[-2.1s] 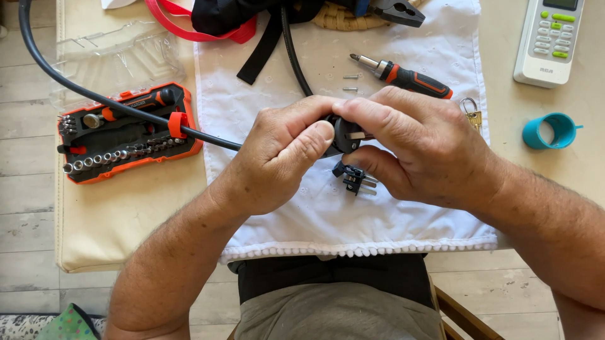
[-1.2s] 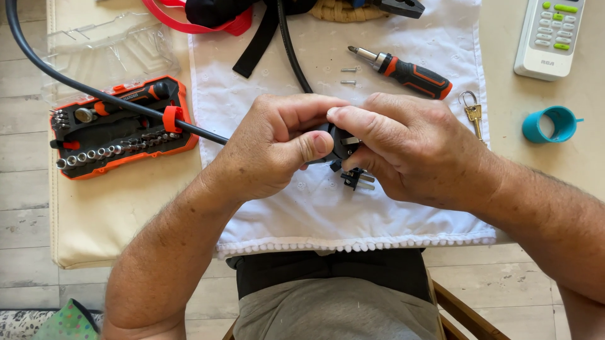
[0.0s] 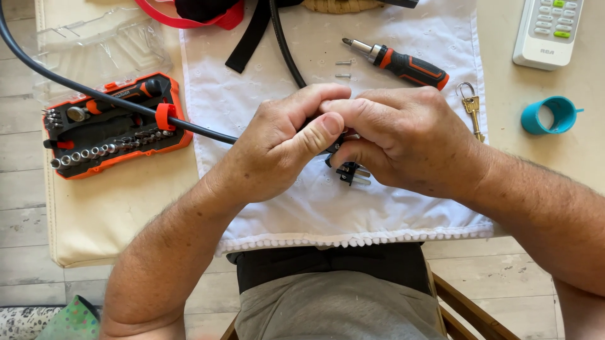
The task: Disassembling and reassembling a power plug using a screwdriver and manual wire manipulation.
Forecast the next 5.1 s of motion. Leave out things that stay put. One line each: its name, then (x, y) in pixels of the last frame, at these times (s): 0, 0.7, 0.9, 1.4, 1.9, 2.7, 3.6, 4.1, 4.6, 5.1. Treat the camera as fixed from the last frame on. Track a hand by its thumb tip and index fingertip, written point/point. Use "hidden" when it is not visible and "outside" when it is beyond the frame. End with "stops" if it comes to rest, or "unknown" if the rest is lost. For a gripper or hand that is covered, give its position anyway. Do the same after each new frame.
black power plug with cable: (326, 135) (306, 110) (296, 107) (291, 111) (293, 111) (301, 113) (304, 115) (298, 112) (301, 115) (302, 115)
black and orange screwdriver: (397, 62) (397, 62) (394, 57) (428, 23) (405, 82) (378, 103) (382, 100) (380, 92) (377, 97) (377, 96)
left hand: (337, 119)/(350, 95) (301, 83)/(324, 94) (290, 103)/(313, 95) (285, 98)/(304, 102) (285, 102)/(303, 101) (304, 111)/(313, 114) (307, 116)/(312, 117) (299, 113)/(309, 113) (304, 116)/(309, 118) (305, 113)/(308, 117)
right hand: (333, 157)/(335, 126) (386, 87)/(399, 37) (387, 84)/(399, 44) (415, 48)/(424, 10) (380, 93)/(399, 59) (378, 105)/(386, 83) (407, 72)/(403, 62) (407, 72)/(407, 47) (401, 80)/(397, 57) (400, 75)/(394, 55)

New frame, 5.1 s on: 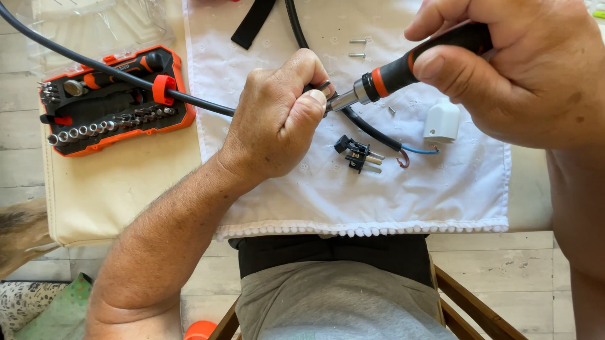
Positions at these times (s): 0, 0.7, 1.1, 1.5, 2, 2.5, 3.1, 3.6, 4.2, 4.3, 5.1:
black and orange screwdriver: (405, 71) (400, 71) (397, 76) (399, 74) (397, 75) (394, 75) (393, 72) (395, 75) (392, 78) (394, 81) (393, 89)
right hand: (423, 54)/(416, 33) (425, 77)/(418, 40) (414, 56)/(406, 47) (417, 58)/(409, 44) (415, 51)/(407, 42) (413, 64)/(411, 42) (410, 79)/(414, 46) (411, 93)/(413, 46) (393, 92)/(406, 58) (414, 97)/(409, 61) (392, 71)/(399, 81)

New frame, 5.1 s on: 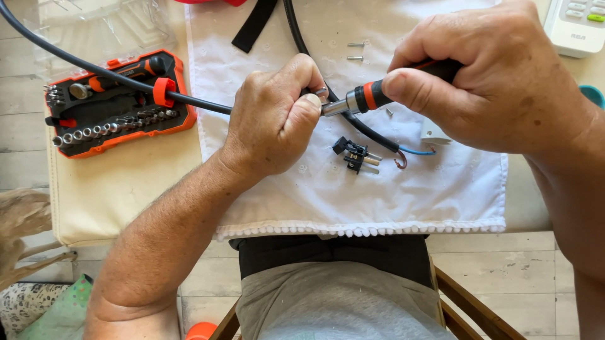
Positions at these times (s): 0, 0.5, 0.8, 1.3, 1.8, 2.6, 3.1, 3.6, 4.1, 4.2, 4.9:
black power plug with cable: (307, 96) (310, 87) (306, 86) (344, 133) (365, 104) (352, 105) (352, 100) (352, 112) (345, 85) (344, 84) (343, 76)
black and orange screwdriver: (389, 89) (449, 18) (413, 53) (413, 48) stops
left hand: (310, 102)/(315, 100) (312, 110)/(317, 68) (328, 110)/(300, 76) (338, 95)/(342, 84) (380, 145)/(342, 72) (364, 145)/(339, 41) (360, 134)/(336, 50) (356, 147)/(332, 68) (349, 124)/(333, 40) (351, 124)/(332, 40) (349, 112)/(314, 68)
right hand: (388, 72)/(395, 81) outside (424, 62)/(425, 45) (364, 118)/(329, 85) (390, 109)/(334, 61) (370, 137)/(340, 67) (366, 126)/(345, 56) (361, 144)/(349, 67) (346, 140)/(374, 44) (342, 143)/(372, 47) (359, 103)/(358, 45)

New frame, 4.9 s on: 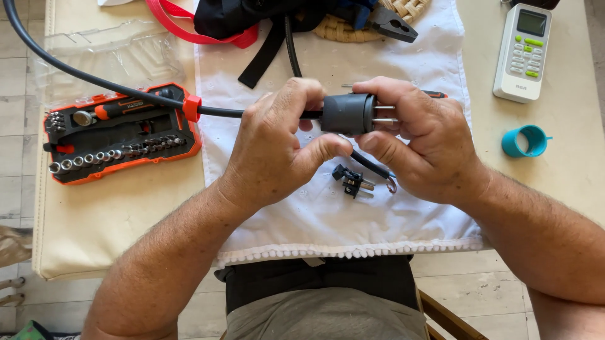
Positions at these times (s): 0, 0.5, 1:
black power plug with cable: (348, 113) (332, 100) (315, 91)
black and orange screwdriver: (423, 93) (423, 93) (396, 100)
left hand: (354, 143)/(322, 106) (341, 123)/(330, 84) (334, 119)/(321, 55)
right hand: (363, 135)/(360, 88) (400, 96)/(402, 41) (405, 110)/(404, 100)

